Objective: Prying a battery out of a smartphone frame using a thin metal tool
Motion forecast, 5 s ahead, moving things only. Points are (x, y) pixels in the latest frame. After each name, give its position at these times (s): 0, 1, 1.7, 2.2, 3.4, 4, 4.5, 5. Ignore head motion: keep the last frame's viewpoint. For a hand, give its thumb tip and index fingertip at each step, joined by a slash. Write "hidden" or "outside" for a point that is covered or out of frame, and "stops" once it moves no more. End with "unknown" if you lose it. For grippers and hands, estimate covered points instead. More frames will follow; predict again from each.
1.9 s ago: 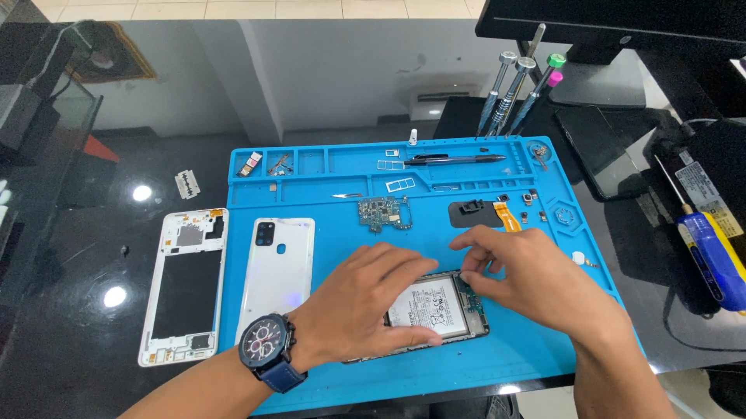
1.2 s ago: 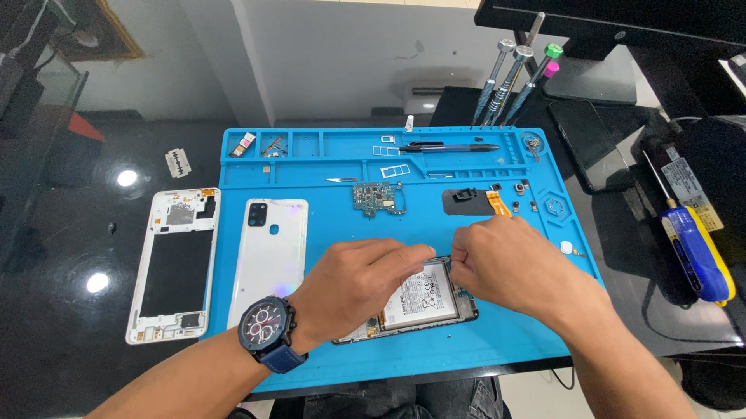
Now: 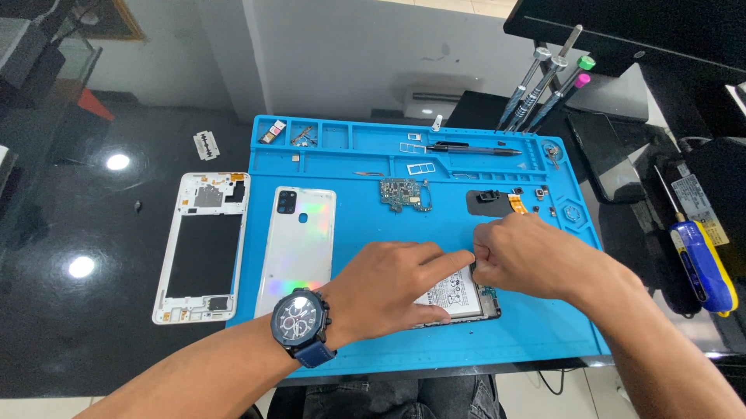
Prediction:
smartphone frame with battery: (437, 296) (427, 293) (427, 293) (427, 293) (437, 291) (438, 294) (431, 292) (418, 304)
metal tweezers with yellow grip: (564, 51) (564, 51) (564, 51) (564, 51) (560, 56) (588, 78) (652, 338) (524, 368)
thin blue antenna cable: (471, 258) (460, 245) (378, 162) (350, 163) stops
left hand: (447, 322)/(468, 257) (436, 243)/(433, 236) (327, 161)/(329, 151) (333, 161)/(334, 143) (442, 337)/(450, 263) (441, 333)/(449, 263) (428, 333)/(448, 259) (416, 344)/(444, 276)
right hand: (490, 266)/(499, 264) (500, 247)/(492, 240) (509, 182)/(510, 173) (542, 169)/(543, 165) (543, 103)/(549, 87) (551, 107)/(567, 117) (602, 321)/(629, 322) (504, 367)/(498, 352)

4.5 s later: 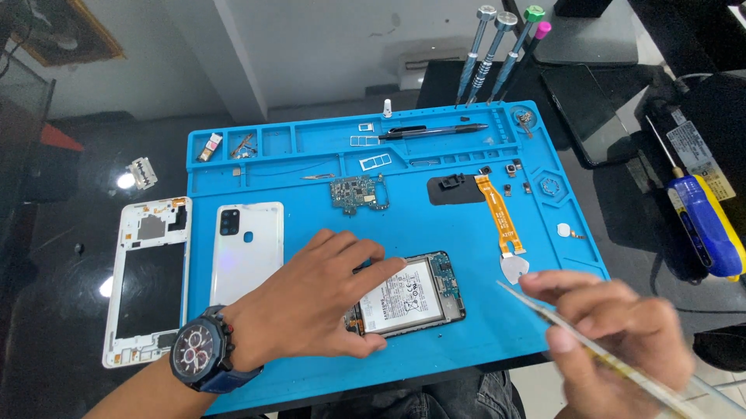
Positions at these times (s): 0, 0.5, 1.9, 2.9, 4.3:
smartphone frame with battery: (392, 298) (377, 314) (391, 314) (386, 316) (363, 321)
metal tweezers with yellow grip: (600, 353) (477, 383) (466, 380) (462, 369) (471, 401)
left hand: (384, 347)/(401, 264) (368, 363)/(396, 283) (440, 342)/(406, 298) (425, 358)/(412, 290) (383, 401)/(416, 340)
right hand: (555, 327)/(586, 326) (465, 377)/(459, 360) (451, 370)/(450, 368) (457, 383)/(454, 369) (476, 418)/(471, 404)

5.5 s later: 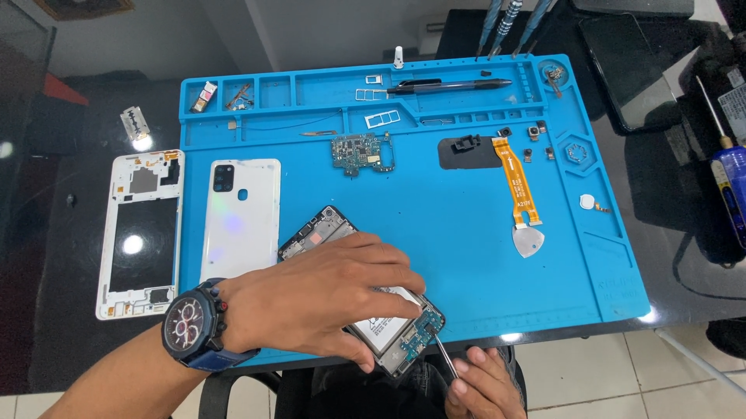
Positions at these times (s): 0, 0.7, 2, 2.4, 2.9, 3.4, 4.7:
smartphone frame with battery: (361, 291) (361, 295) (354, 270) (356, 267) (356, 267) (361, 292) (358, 268)
metal tweezers with yellow grip: (452, 370) (450, 378) (448, 383) (469, 380) (488, 370) (486, 384) (485, 382)
left hand: (372, 377)/(416, 318) (385, 400)/(415, 323) (404, 374)/(395, 335) (409, 374)/(401, 340) (384, 394)/(396, 337) (354, 376)/(378, 263) (357, 381)/(391, 250)
right hand: (454, 391)/(456, 384) (445, 391)/(452, 386) (453, 391)/(458, 394) (482, 388)/(491, 366) (506, 384)/(488, 352) (473, 385)/(477, 366) (448, 322)/(438, 362)

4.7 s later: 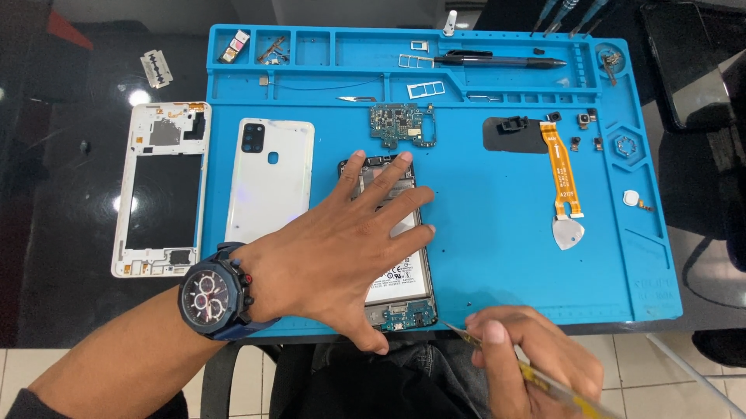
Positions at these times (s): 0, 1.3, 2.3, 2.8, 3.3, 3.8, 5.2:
metal tweezers with yellow grip: (530, 375) (442, 364) (434, 364) (431, 366) (468, 377) (472, 376) (451, 363)
left hand: (383, 362)/(428, 231) (398, 354)/(431, 237) stops
right hand: (494, 311)/(477, 350) (440, 400)/(438, 367) (438, 389)/(431, 366) (437, 388)/(422, 362) (475, 379)/(453, 357) (474, 367)/(452, 360) (439, 379)/(450, 373)

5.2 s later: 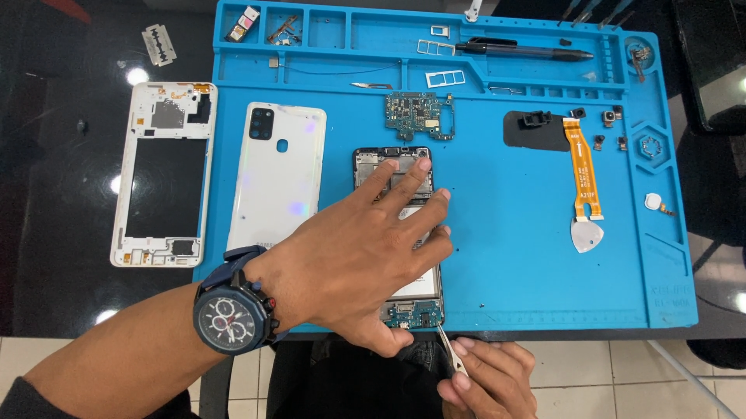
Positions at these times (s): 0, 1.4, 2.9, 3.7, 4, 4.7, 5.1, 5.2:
metal tweezers with yellow grip: (458, 367) (446, 370) (445, 369) (443, 361) (438, 359) (463, 370) (452, 372) (448, 372)
left hand: (405, 351)/(440, 238) (395, 344)/(438, 242) (381, 351)/(432, 243) (348, 343)/(433, 247) (349, 343)/(434, 246) (361, 363)/(440, 267) (378, 356)/(426, 307) (379, 355)/(425, 309)
right hand: (445, 382)/(457, 377) (432, 363)/(437, 361) (430, 366)/(436, 360) (443, 368)/(442, 361) (432, 359)/(428, 359) (456, 371)/(462, 367) (447, 373)/(451, 374) (444, 373)/(448, 372)

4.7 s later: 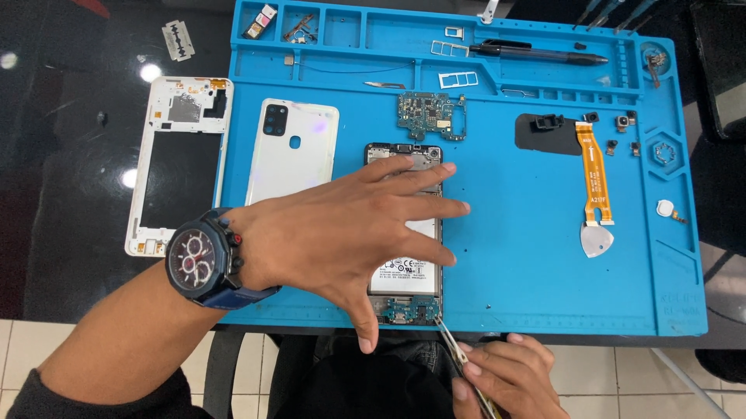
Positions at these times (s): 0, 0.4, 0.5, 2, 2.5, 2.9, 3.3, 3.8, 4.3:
metal tweezers with yellow grip: (467, 370) (457, 371) (453, 371) (479, 365) (482, 365) (482, 367) (486, 365) stops
small charging port circuit board: (411, 311) (411, 310) (411, 310) (446, 291) (449, 293) (449, 296) (452, 296) (452, 299) (465, 291)
left hand: (367, 358)/(448, 266) (384, 351)/(433, 305) (385, 350)/(432, 307) (440, 279)/(430, 269) (446, 277)/(423, 269) (446, 278)/(427, 268) (448, 278)/(430, 265) (445, 284)/(424, 286) (452, 270)/(430, 283)
right hand: (461, 370)/(466, 367) (451, 372)/(456, 373) (448, 372)/(453, 371) (467, 370)/(481, 358) (474, 374)/(486, 358) (473, 373)/(485, 358) (484, 373)/(491, 361) (480, 369)/(492, 357) (480, 375)/(497, 362)

